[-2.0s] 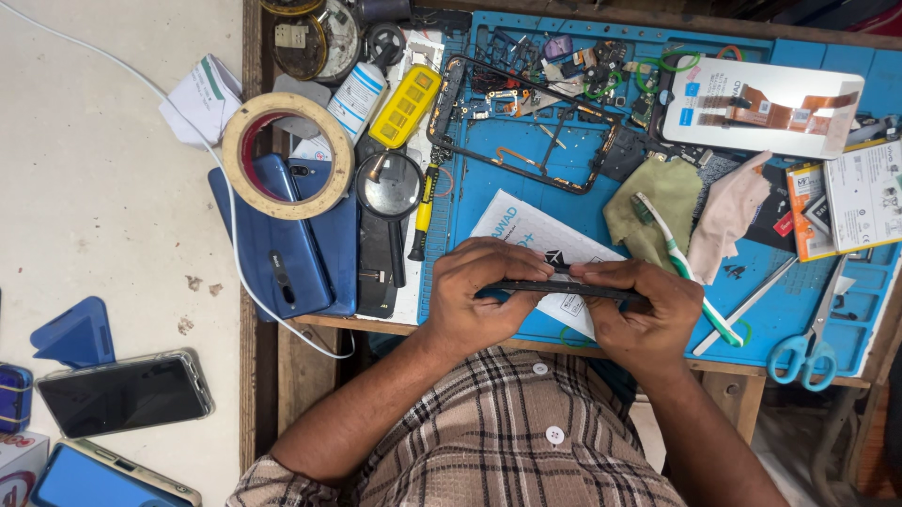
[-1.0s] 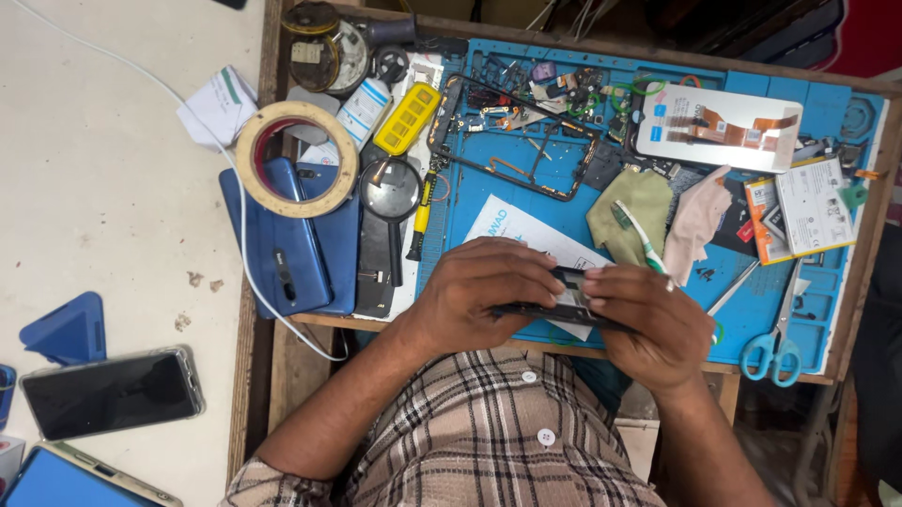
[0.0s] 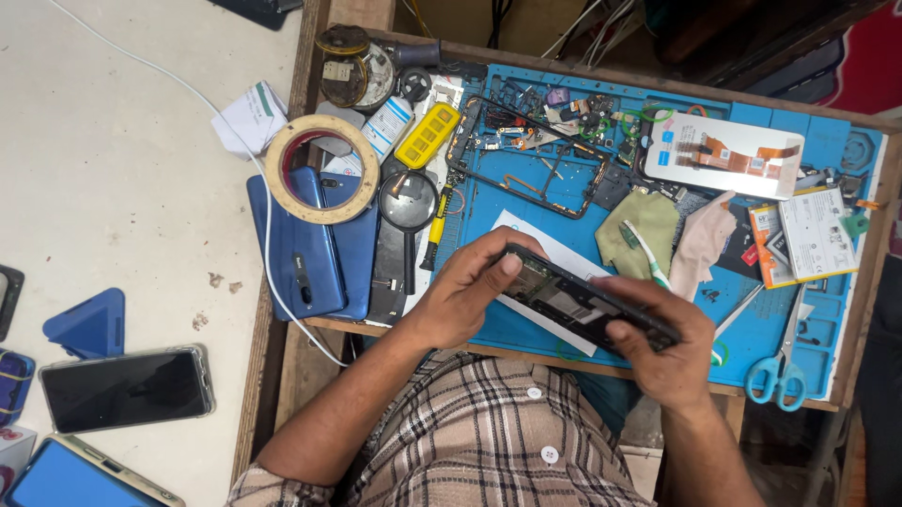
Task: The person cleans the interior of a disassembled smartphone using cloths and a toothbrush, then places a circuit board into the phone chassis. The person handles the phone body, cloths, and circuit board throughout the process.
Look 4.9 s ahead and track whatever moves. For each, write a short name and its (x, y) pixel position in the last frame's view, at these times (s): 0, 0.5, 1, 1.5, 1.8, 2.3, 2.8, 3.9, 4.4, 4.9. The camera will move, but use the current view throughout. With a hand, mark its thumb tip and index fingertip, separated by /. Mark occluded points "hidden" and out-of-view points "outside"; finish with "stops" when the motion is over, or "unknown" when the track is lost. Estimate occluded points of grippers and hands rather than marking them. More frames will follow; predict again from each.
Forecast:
disassembled black smartphone chassis: (586, 300) (544, 294) (529, 300) (548, 283) (590, 281) (578, 286) (564, 298) (556, 295) (557, 303) (557, 306)
left hand: (514, 256)/(537, 260) (524, 222)/(542, 214) (509, 213)/(530, 224) (505, 219)/(539, 193) (524, 233)/(548, 200) (544, 249)/(545, 228) (547, 258)/(549, 244) (569, 243)/(569, 229) (573, 255)/(577, 237) (572, 254)/(573, 239)
right hand: (607, 316)/(616, 273) (533, 331)/(552, 288) (508, 353)/(529, 296) (544, 331)/(568, 280) (660, 297)/(644, 266) (637, 290)/(639, 264) (609, 284)/(601, 265) (591, 278)/(588, 253) (593, 276)/(593, 272) (593, 275)/(591, 271)

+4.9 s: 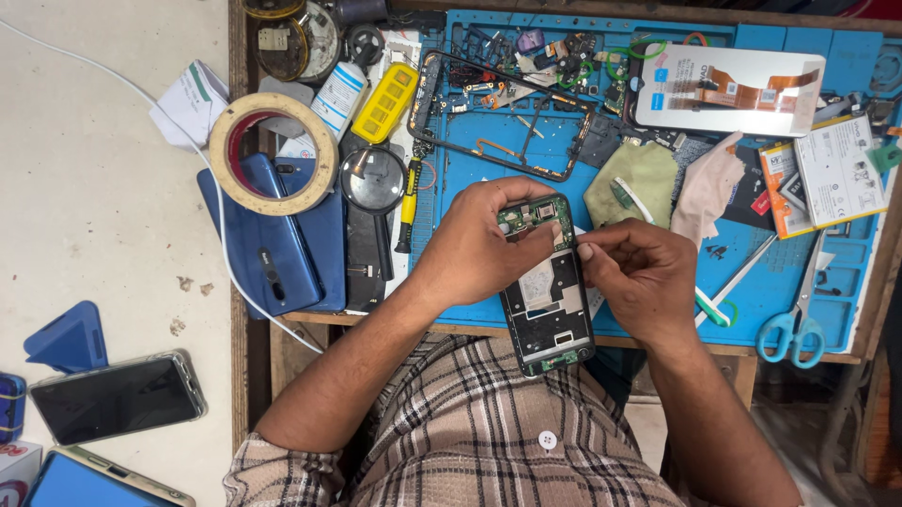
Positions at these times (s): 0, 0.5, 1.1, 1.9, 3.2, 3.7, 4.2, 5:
disassembled black smartphone chassis: (545, 284) (544, 285) (547, 277) (566, 256) (550, 267) (550, 265) (559, 271) (542, 287)
left hand: (556, 230)/(558, 212) (557, 233)/(560, 212) (564, 229)/(564, 206) (569, 227)/(568, 218) (577, 221)/(571, 218) (580, 223)/(574, 217) (594, 244)/(570, 234) (568, 232)/(581, 176)
right hand: (586, 246)/(583, 241) (584, 247)/(584, 243) (590, 244)/(590, 241) (621, 221)/(618, 214) (629, 224)/(614, 202) (612, 231)/(616, 202) (603, 222)/(600, 205) (639, 243)/(625, 183)

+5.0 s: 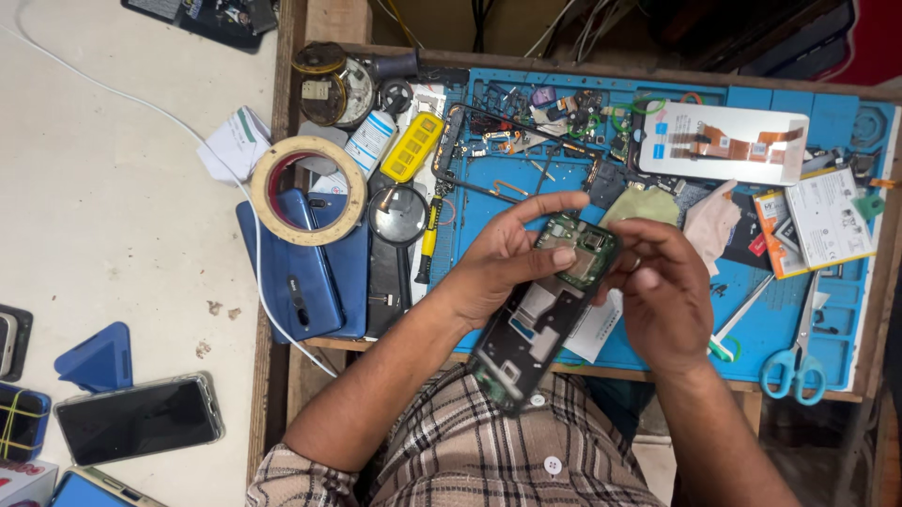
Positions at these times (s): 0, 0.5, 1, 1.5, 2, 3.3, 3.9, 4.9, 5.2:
disassembled black smartphone chassis: (544, 310) (535, 292) (529, 281) (532, 269) (511, 231) (517, 221) (515, 213) (524, 230) (516, 224)
left hand: (568, 258)/(580, 208) (559, 247)/(573, 246) (509, 205)/(594, 238) (504, 211)/(574, 230) (447, 175)/(549, 173) (443, 171)/(550, 165) (436, 176)/(541, 145) (449, 176)/(564, 182) (441, 175)/(548, 150)
right hand: (634, 269)/(620, 215) (603, 273)/(604, 254) (589, 243)/(584, 240) (571, 218)/(568, 198) (551, 248)/(566, 173) (582, 247)/(572, 199) (565, 249)/(561, 219) (511, 321)/(545, 235) (535, 360)/(549, 284)

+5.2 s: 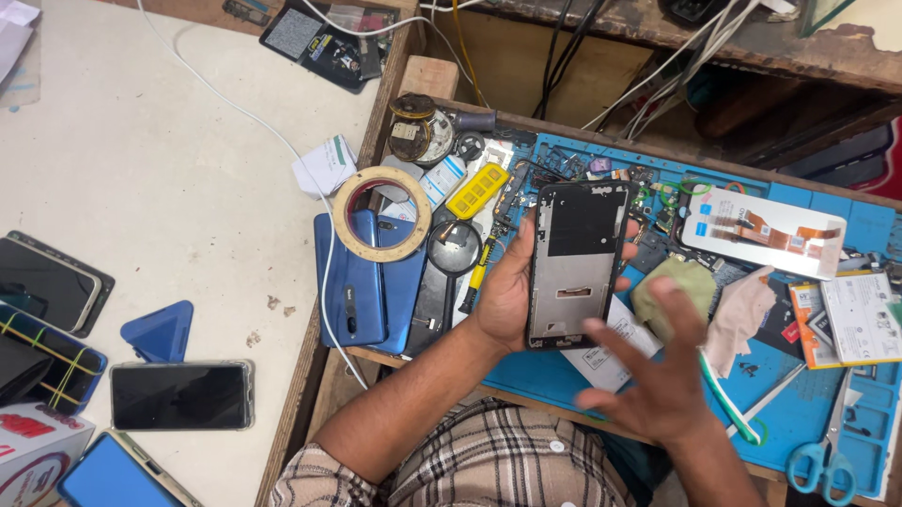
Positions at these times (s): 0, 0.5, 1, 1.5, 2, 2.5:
left hand: (519, 214)/(609, 208) (516, 209)/(603, 216) (527, 223)/(596, 221) (538, 228)/(597, 229) stops
right hand: (576, 390)/(595, 323) (617, 349)/(618, 339) (608, 335)/(614, 330) (557, 310)/(559, 295) (549, 301)/(550, 298) (551, 318)/(562, 291)

